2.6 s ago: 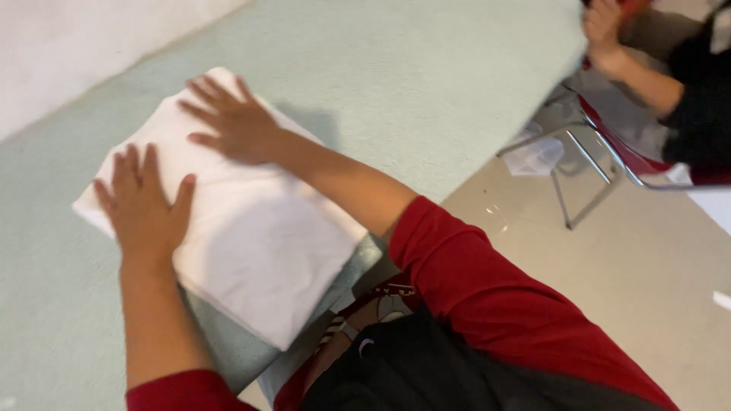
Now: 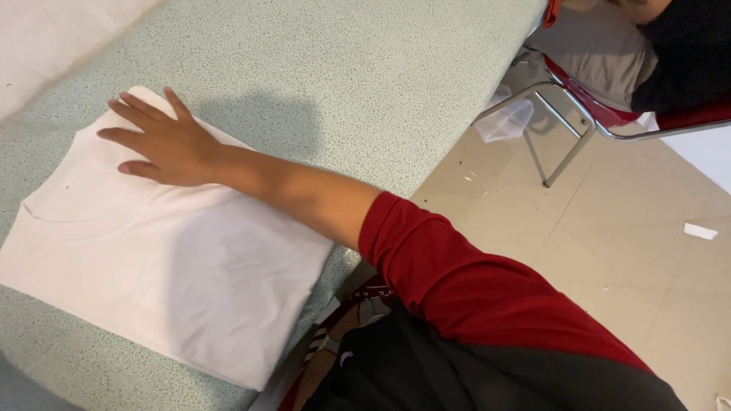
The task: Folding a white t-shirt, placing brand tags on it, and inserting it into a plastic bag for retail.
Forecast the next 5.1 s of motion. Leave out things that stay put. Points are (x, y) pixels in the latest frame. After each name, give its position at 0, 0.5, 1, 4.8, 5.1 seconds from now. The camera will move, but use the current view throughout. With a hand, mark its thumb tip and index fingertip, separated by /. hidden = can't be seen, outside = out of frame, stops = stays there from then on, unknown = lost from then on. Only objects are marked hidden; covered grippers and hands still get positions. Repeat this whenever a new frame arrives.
blue brand tag: hidden (82, 224) (52, 216) hidden hidden
right hand: (117, 167)/(97, 133) (58, 197)/(65, 197) (76, 180)/(55, 177) (102, 206)/(92, 207) (83, 208)/(74, 213)

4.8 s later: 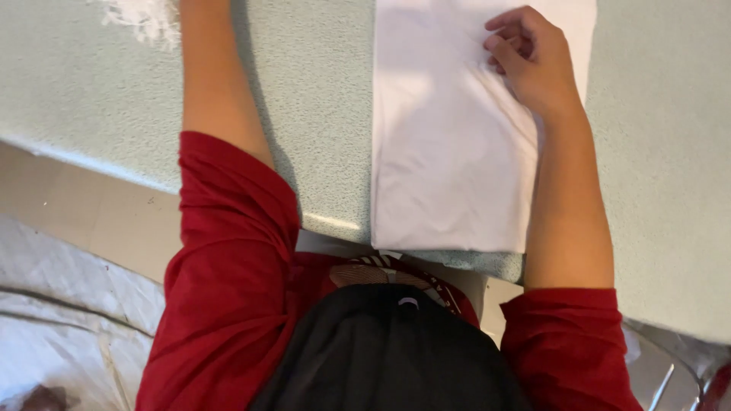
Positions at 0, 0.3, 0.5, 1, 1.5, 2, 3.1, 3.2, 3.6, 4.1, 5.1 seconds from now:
blue brand tag: hidden hidden (459, 2) (444, 34) (461, 20) (475, 15) (490, 19) (494, 18) (486, 39) (477, 64) (479, 63)
bunch of white tag strings: (143, 16) (143, 16) (143, 16) (143, 16) (143, 16) (143, 16) (143, 16) (143, 16) (289, 44) (273, 9) outside
right hand: (492, 40)/(489, 32) (494, 27)/(485, 22) outside (455, 22)/(461, 25) (472, 12)/(471, 4) (487, 8)/(489, 3) (499, 9)/(506, 14) (505, 7)/(509, 13) (496, 22)/(489, 25) (477, 47)/(477, 43) (481, 47)/(477, 46)

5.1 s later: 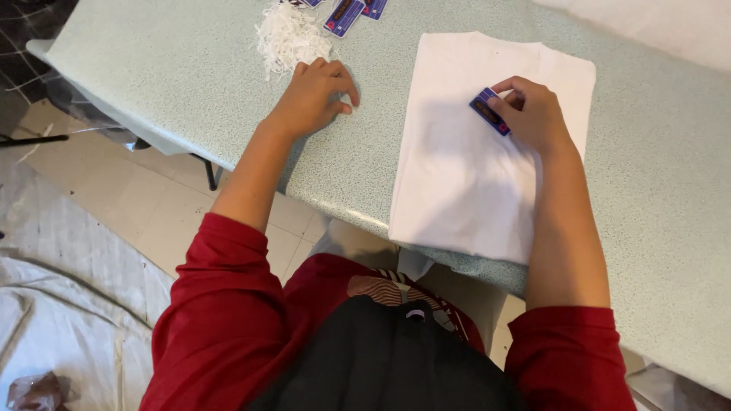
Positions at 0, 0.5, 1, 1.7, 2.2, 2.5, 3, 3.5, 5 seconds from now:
blue brand tag: (491, 111) (492, 110) (491, 112) (499, 117) (499, 117) (493, 115) (494, 107) (489, 76) (489, 88)
single white tag string: hidden hidden hidden (504, 56) (532, 87) (610, 85) (522, 103) (508, 82) hidden
left hand: (351, 113)/(355, 109) (304, 2)/outside outside (460, 37)/(460, 35) (488, 90)/(486, 92) (479, 99)/(451, 99) (482, 107)/(474, 95) (486, 68)/(495, 59) (503, 77)/(499, 73)
right hand: (493, 100)/(491, 99) (492, 101)/(491, 101) (495, 106)/(493, 96) (555, 69)/(541, 85) (602, 60)/(589, 72) (620, 59)/(623, 77) (530, 100)/(528, 98) (506, 84)/(505, 83) (502, 82)/(500, 86)

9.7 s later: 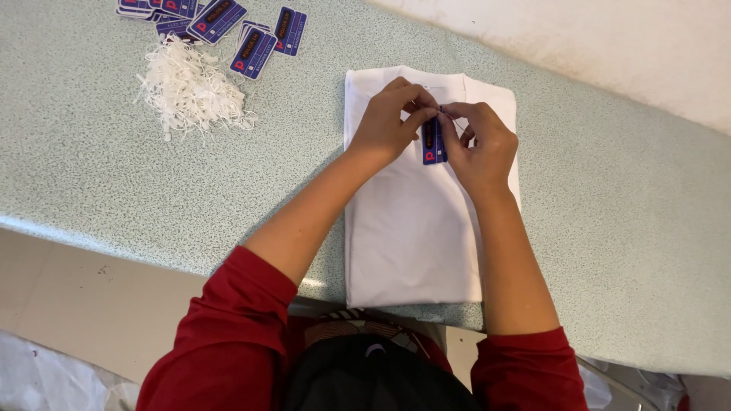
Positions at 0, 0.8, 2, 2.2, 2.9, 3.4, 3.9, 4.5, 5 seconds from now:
left hand: (432, 111)/(435, 110) (434, 114)/(436, 88) (440, 114)/(452, 86) (441, 116)/(446, 82) (440, 111)/(434, 70) (443, 115)/(439, 78) stops
right hand: (445, 114)/(446, 110) (447, 113)/(449, 113) (453, 112)/(450, 110) (450, 111)/(451, 109) (455, 112)/(459, 102) stops

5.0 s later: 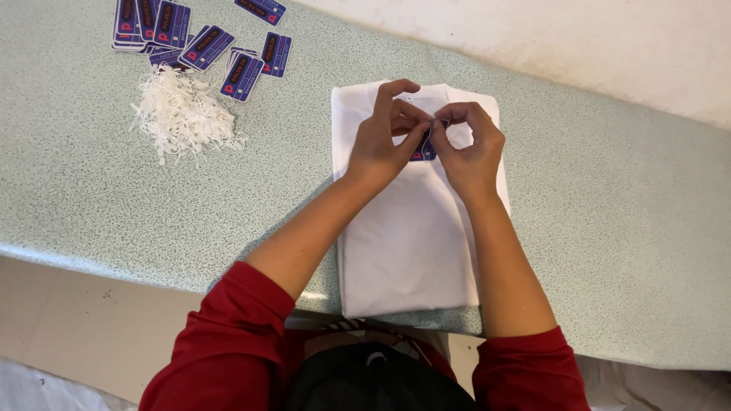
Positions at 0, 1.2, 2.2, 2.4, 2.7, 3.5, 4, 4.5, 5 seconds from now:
blue brand tag: (425, 143) (385, 151) stops
single white tag string: (431, 129) (410, 146) (415, 127) (411, 123) (411, 121) stops
left hand: (426, 128)/(417, 90) (377, 129)/(380, 121) (403, 125)/(408, 112) (402, 116)/(407, 108) (408, 120)/(413, 112) (400, 110)/(400, 110) (397, 109)/(396, 106) (403, 109)/(403, 110) (407, 118)/(404, 115)
right hand: (437, 121)/(440, 118) (449, 136)/(447, 142) (429, 132)/(427, 122) (422, 130)/(420, 120) (412, 123)/(415, 113) (412, 121)/(410, 117) (408, 124)/(411, 121) (410, 123)/(414, 120) (413, 119)/(415, 119)

